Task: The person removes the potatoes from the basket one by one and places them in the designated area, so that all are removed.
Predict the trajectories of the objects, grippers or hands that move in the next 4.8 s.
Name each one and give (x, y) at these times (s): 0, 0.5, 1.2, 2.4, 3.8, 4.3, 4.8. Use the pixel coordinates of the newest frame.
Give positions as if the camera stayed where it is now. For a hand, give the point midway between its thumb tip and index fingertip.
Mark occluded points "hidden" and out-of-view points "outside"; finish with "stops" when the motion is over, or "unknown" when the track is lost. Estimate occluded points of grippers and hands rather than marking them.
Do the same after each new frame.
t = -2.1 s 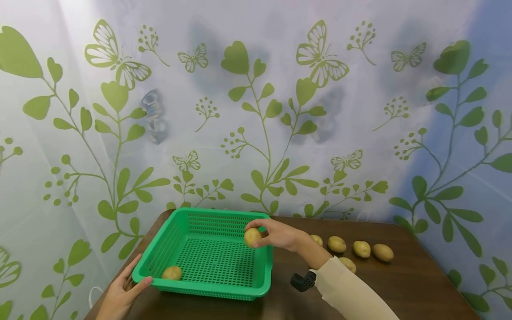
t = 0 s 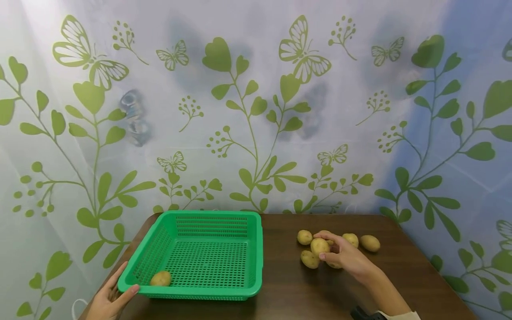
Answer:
yellow potato: (319, 247) (347, 254) (360, 259) (362, 264) hidden (361, 263) (361, 263)
right hand: (320, 246) (348, 251) (362, 258) (366, 256) (318, 238) (304, 235) (291, 231)

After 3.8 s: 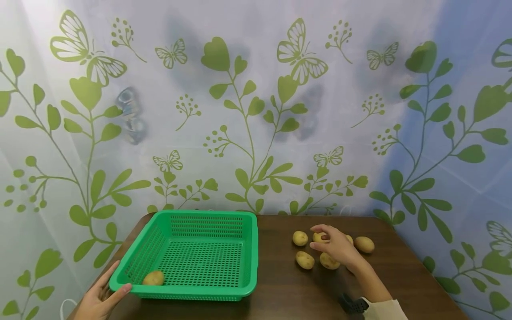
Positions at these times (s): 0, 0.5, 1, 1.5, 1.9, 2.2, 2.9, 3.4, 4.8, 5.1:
yellow potato: (154, 279) (154, 279) (154, 279) (154, 279) (154, 279) (154, 279) (154, 279) (154, 279) (162, 278) (169, 270)
right hand: (314, 238) (299, 235) (287, 230) (270, 225) (254, 225) (241, 227) (199, 243) (183, 252) (162, 283) (169, 274)

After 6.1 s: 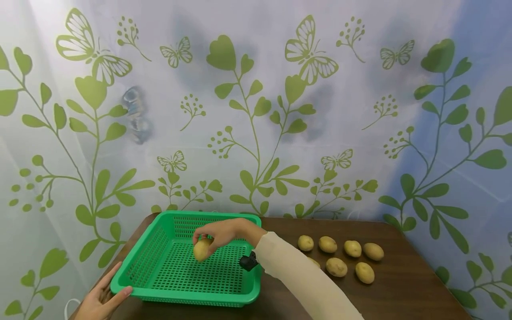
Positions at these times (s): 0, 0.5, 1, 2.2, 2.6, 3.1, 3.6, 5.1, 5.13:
yellow potato: (202, 250) (217, 245) (225, 244) (253, 239) (262, 238) (280, 241) (291, 247) (348, 253) (351, 254)
right hand: (202, 253) (218, 248) (227, 247) (253, 241) (264, 239) (281, 242) (292, 247) (351, 253) (353, 253)

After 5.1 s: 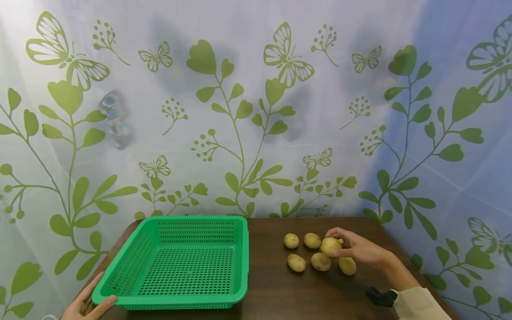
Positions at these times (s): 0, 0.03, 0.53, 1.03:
yellow potato: (330, 247) (333, 247) (355, 252) hidden
right hand: (333, 247) (335, 247) (357, 250) unknown

